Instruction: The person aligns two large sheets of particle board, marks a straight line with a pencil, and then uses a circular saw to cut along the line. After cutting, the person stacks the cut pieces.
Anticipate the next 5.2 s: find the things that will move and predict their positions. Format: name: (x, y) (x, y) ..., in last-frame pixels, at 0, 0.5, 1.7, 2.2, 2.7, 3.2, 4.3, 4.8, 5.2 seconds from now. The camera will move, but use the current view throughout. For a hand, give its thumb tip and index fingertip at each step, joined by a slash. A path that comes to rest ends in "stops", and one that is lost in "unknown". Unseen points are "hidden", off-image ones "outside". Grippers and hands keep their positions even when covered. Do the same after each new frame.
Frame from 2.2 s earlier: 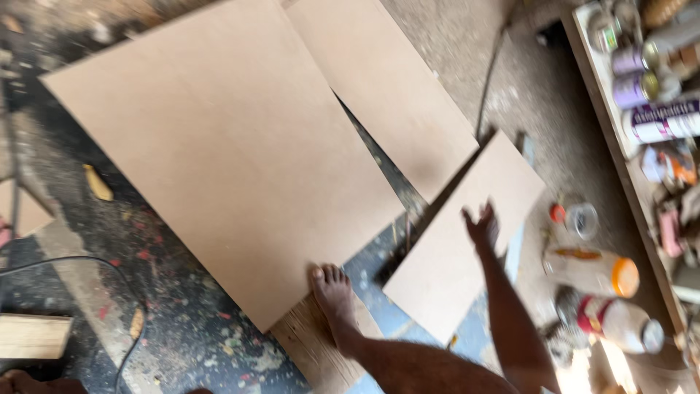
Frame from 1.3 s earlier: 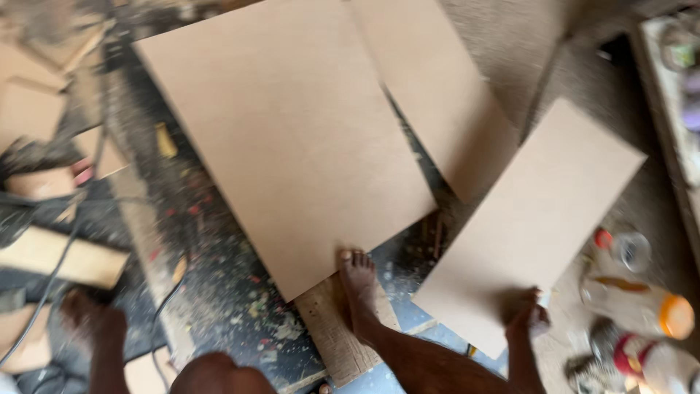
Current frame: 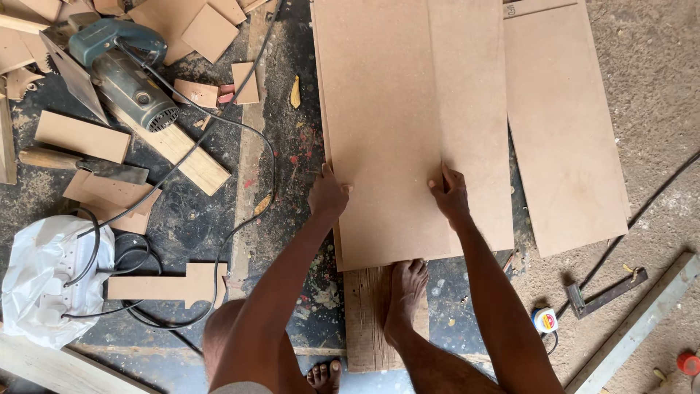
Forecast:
narrow particle board panel: (385, 127) (375, 126) (378, 145) (377, 159) (378, 163) (379, 168) stops
left hand: (351, 185)/(321, 159) (343, 192)/(322, 169) (345, 238)/(327, 219) (346, 257)/(331, 241) (351, 265)/(330, 243) (350, 265)/(330, 246) (348, 269)/(330, 247) (350, 269)/(329, 242) (352, 268)/(329, 242)
right hand: (422, 174)/(438, 150) (412, 189)/(426, 154) (414, 197)/(427, 168) (416, 238)/(433, 212) (416, 242)/(430, 217) (417, 244)/(430, 217) (406, 240)/(431, 219) (408, 235)/(432, 216) (410, 234)/(433, 215)

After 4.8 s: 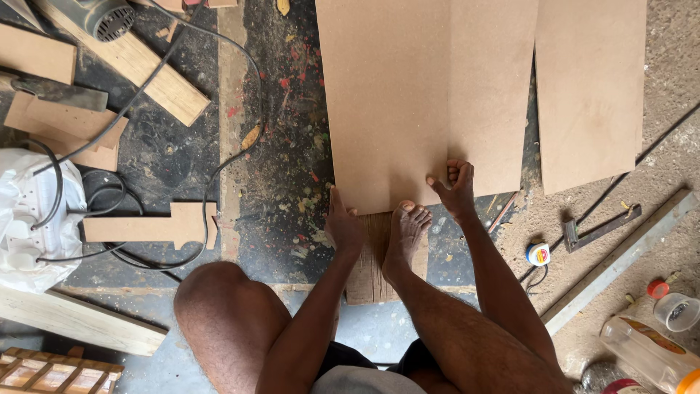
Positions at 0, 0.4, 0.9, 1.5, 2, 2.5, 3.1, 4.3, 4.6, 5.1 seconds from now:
narrow particle board panel: (386, 98) (387, 97) (388, 103) (387, 83) (390, 82) (396, 74) (395, 74) (392, 91) (388, 100) (390, 96)
left hand: (352, 208)/(329, 179) (354, 207)/(329, 179) (353, 209)/(346, 173) (349, 205)/(346, 170) (353, 201)/(348, 167) (351, 197)/(348, 160) (352, 196)/(349, 156) (344, 209)/(343, 169) (341, 211)/(342, 173) (339, 204)/(341, 166)
right hand: (418, 171)/(446, 150) (420, 170)/(446, 149) (428, 205)/(444, 148) (431, 207)/(446, 151) (431, 196)/(447, 141) (427, 201)/(450, 141) (425, 202)/(444, 135) (429, 211)/(444, 151) (431, 215)/(441, 160) (424, 211)/(441, 153)

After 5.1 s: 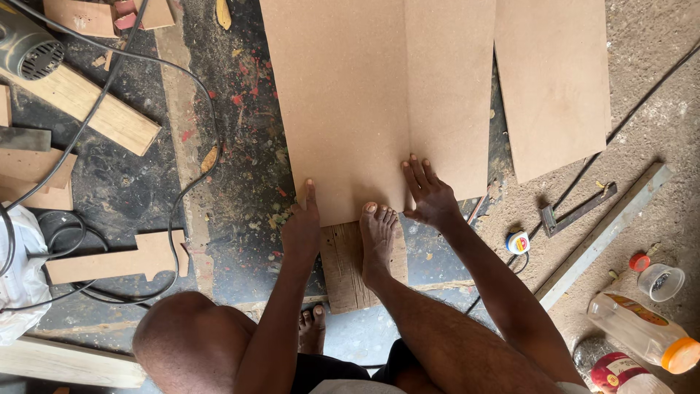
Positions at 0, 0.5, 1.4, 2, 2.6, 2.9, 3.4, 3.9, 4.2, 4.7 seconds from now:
narrow particle board panel: (346, 105) (349, 125) (343, 84) (341, 41) (341, 36) (340, 35) (337, 33) (340, 61) (343, 89) (346, 111)
left hand: (308, 219)/(305, 181) (310, 222)/(307, 178) (303, 140)/(267, 115) outside outside outside outside (282, 58)/(271, 49) (304, 191)/(287, 179) (307, 218)/(295, 209)
right hand: (394, 218)/(405, 159) (397, 210)/(411, 160) (384, 169)/(411, 123) (374, 134)/(407, 69) (376, 131)/(406, 69) (375, 130)/(403, 67) (371, 129)/(400, 65) (372, 132)/(403, 75) (375, 140)/(403, 82) (380, 163)/(403, 126)

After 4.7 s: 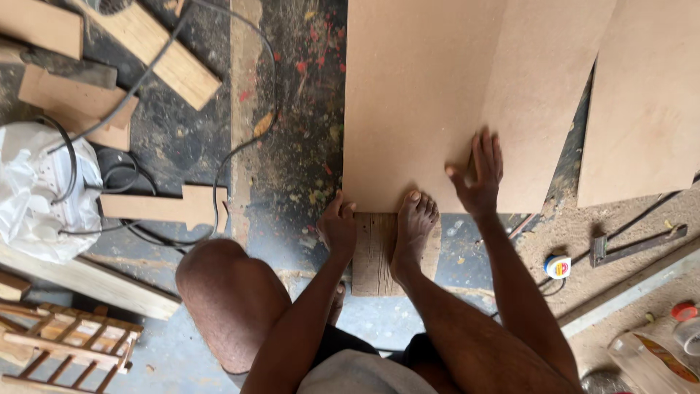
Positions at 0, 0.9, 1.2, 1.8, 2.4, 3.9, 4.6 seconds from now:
narrow particle board panel: (416, 101) (420, 84) (428, 51) (433, 29) (433, 24) (438, 8) (437, 19)
left hand: (351, 203)/(339, 190) (361, 163)/(341, 111) (392, 6)/outside outside outside outside outside
right hand: (441, 164)/(475, 128) (444, 190)/(473, 159) (447, 187)/(476, 155) (453, 183)/(480, 150) (458, 166)/(488, 129) outside (473, 27)/outside

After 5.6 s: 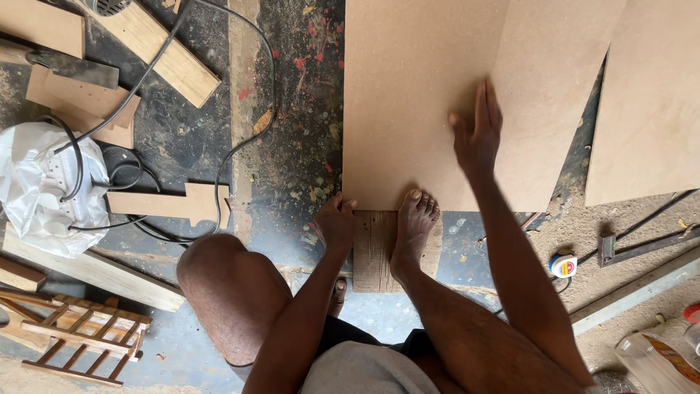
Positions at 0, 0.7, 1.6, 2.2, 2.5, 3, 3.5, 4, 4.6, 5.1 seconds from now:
narrow particle board panel: (416, 101) (418, 103) (429, 50) (429, 21) (434, 15) (440, 5) outside outside stops
orange pencil: (529, 220) (529, 220) (549, 223) (614, 104) outside outside outside outside outside outside
left hand: (351, 202)/(340, 194) (445, 125)/(451, 56) (489, 52)/outside (499, 17)/outside outside outside outside outside stops
right hand: (451, 105)/(483, 73) (443, 176)/(468, 152) (535, 218)/(542, 225) (606, 134)/(610, 123) (615, 27)/(629, 8) outside outside outside outside outside

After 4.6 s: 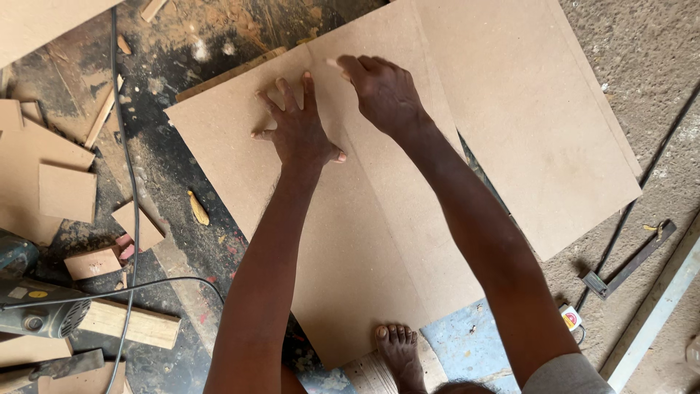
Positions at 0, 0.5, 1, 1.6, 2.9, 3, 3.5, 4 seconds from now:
narrow particle board panel: (301, 208) (301, 206) (302, 204) (300, 201) (300, 200) (300, 201) (300, 196) (300, 193)
orange pencil: (336, 66) (330, 65) (355, 120) (323, 43) (345, 82) (343, 81) (380, 176) (380, 173)
right hand: (353, 67)/(336, 56) (344, 71)/(330, 58) (360, 120)/(361, 115) (319, 29)/(315, 21) (351, 92)/(352, 86) (349, 90)/(348, 81) (395, 192)/(387, 181) (400, 190)/(386, 174)

